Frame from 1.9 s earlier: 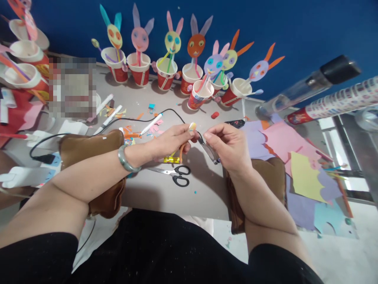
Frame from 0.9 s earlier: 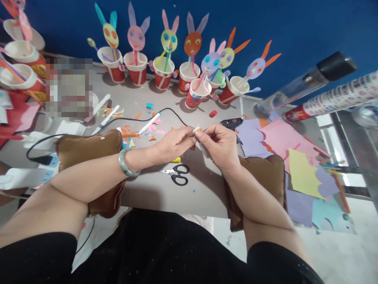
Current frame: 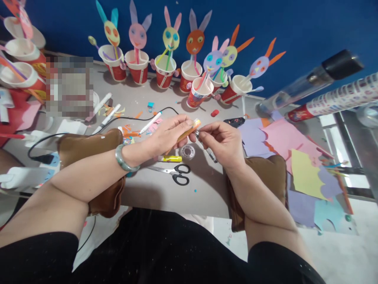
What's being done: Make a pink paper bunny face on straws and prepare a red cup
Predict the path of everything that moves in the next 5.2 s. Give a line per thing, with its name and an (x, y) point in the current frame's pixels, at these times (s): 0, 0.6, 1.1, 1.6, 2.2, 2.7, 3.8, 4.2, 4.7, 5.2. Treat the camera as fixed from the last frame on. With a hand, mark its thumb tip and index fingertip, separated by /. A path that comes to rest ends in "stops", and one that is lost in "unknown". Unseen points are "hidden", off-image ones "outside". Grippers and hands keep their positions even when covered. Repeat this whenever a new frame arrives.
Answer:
yellow and orange straw bundle: (187, 133) (188, 147) (184, 154) (187, 141) (187, 132) (191, 132) (185, 150) (181, 142) (173, 125) (177, 124)
small roll of clear tape: (188, 151) (188, 151) (188, 151) (188, 151) (188, 151) (188, 151) (188, 151) (188, 151) (185, 150) (203, 140)
left hand: (196, 119)/(191, 131) (208, 141)/(193, 141) (204, 151)/(194, 151) (192, 141)/(195, 143) (189, 131)/(196, 129) (195, 130)/(197, 130) (202, 145)/(198, 131) (198, 134)/(196, 134) (184, 118)/(185, 113) (203, 133)/(198, 129)
right hand: (196, 133)/(200, 133) (198, 134)/(196, 134) (192, 143)/(197, 137) (192, 141)/(198, 125) (191, 139)/(193, 130) (193, 133)/(195, 135) (201, 132)/(203, 138) (200, 129)/(199, 125) (188, 155)/(189, 154) (203, 147)/(203, 144)

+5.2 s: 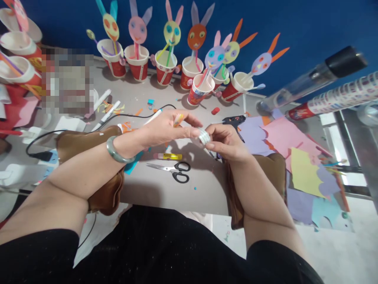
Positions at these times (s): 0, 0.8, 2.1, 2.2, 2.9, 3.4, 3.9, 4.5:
small roll of clear tape: (204, 137) (202, 137) (199, 135) (199, 135) (201, 137) (199, 142) (192, 139) (196, 137)
left hand: (204, 131)/(199, 126) (198, 143)/(193, 134) (197, 138)/(190, 131) (195, 138)/(190, 131) (209, 141)/(194, 132) (200, 141)/(192, 134) (190, 142)/(187, 135) (187, 137)/(187, 131)
right hand: (204, 145)/(204, 141) (196, 139)/(199, 136) (193, 145)/(200, 136) (193, 145)/(200, 136) (196, 149)/(203, 138) (203, 145)/(200, 140) (194, 143)/(195, 140) (203, 140)/(198, 137)

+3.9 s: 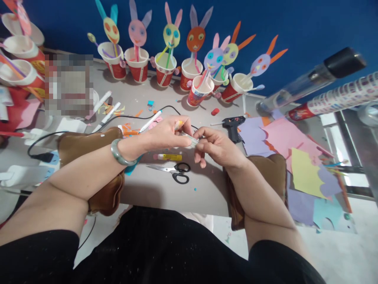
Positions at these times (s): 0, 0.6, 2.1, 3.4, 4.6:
small roll of clear tape: (191, 140) (194, 138) (196, 138) (195, 138) (193, 126)
left hand: (190, 143)/(187, 136) (186, 138)/(186, 132) (189, 141)/(190, 134) (193, 141)/(190, 135) (196, 134)/(187, 128)
right hand: (193, 144)/(194, 141) (202, 141)/(197, 138) (202, 137)/(199, 139) (193, 141)/(197, 137) (198, 131)/(199, 135)

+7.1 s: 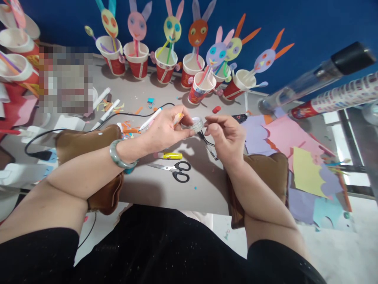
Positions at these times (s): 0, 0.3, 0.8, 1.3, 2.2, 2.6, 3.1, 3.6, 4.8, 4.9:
yellow and orange straw bundle: (177, 120) (178, 120) (178, 122) (181, 130) (181, 138) (180, 133) (180, 133) (179, 129) (175, 120) (174, 119)
small roll of clear tape: (197, 125) (196, 126) (193, 133) (194, 138) (190, 145) (189, 142) (186, 143) (182, 143) (181, 139) (180, 139)
left hand: (200, 133)/(188, 125) (199, 135)/(189, 126) (202, 137)/(190, 128) (193, 150)/(186, 138) (189, 158)/(198, 142) (199, 145)/(195, 141) (196, 152)/(197, 146) (192, 138)/(193, 138) (190, 130)/(190, 126) (189, 129)/(189, 125)
right hand: (211, 123)/(205, 120) (203, 126)/(205, 130) (207, 124)/(207, 128) (217, 116)/(215, 122) (222, 112)/(221, 119) (217, 114)/(216, 120) (216, 115)/(216, 123) (222, 119)/(221, 124) (196, 146)/(202, 143) (196, 148)/(204, 143)

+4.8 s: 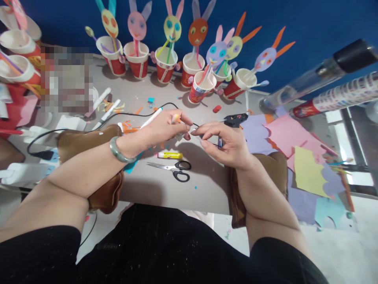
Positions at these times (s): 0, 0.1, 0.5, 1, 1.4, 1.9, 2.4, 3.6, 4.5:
yellow and orange straw bundle: (175, 120) (174, 119) (172, 115) (170, 112) (170, 112) (170, 113) (170, 114) (166, 133) (165, 145)
small roll of clear tape: (181, 139) (180, 138) (180, 128) (179, 124) (179, 124) (181, 125) (181, 126) (185, 134) (183, 141)
purple-handled thread snips: (220, 144) (220, 144) (220, 144) (220, 144) (220, 144) (222, 140) (218, 135) hidden hidden
left hand: (190, 130)/(190, 126) (189, 128)/(189, 124) (188, 121)/(188, 118) (186, 116)/(186, 114) (191, 115)/(187, 112) (193, 116)/(189, 112) (190, 117)/(191, 114) (194, 120)/(195, 127) (205, 120)/(193, 141)
right hand: (196, 145)/(202, 142) (197, 147)/(204, 142) (206, 127)/(211, 126) (214, 130)/(218, 131) (219, 138)/(226, 140) (219, 143)/(219, 135) (219, 137)/(219, 139) (205, 133)/(206, 131) (198, 138)/(203, 138)

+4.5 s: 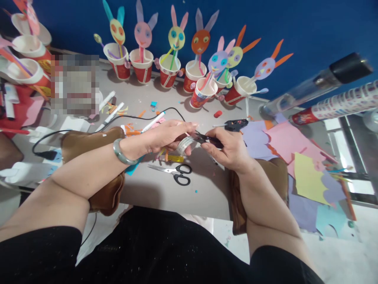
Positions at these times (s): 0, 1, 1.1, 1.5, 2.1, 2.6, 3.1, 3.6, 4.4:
yellow and orange straw bundle: (167, 148) (166, 149) (166, 149) (166, 149) (180, 128) (178, 123) stops
small roll of clear tape: (185, 144) (185, 145) (185, 144) (185, 142) (185, 143) (186, 136) (184, 138) stops
purple-handled thread snips: (210, 140) (209, 142) (210, 142) (234, 139) (229, 132) (226, 128) (224, 132) (220, 141) (219, 144)
left hand: (207, 125)/(195, 145) (202, 129)/(195, 140) (202, 126)/(195, 139) (198, 120)/(196, 138) (202, 130)/(190, 140) (195, 123)/(193, 129) (199, 126)/(193, 131) (195, 126)/(191, 132) (202, 128)/(193, 131)
right hand: (200, 143)/(204, 142) (199, 143)/(206, 146) (200, 144)/(209, 145) (207, 140)/(221, 139) (207, 134)/(210, 135) (207, 131)/(214, 132) (206, 137)/(211, 137) (204, 142)/(206, 142) (203, 144)/(204, 144)

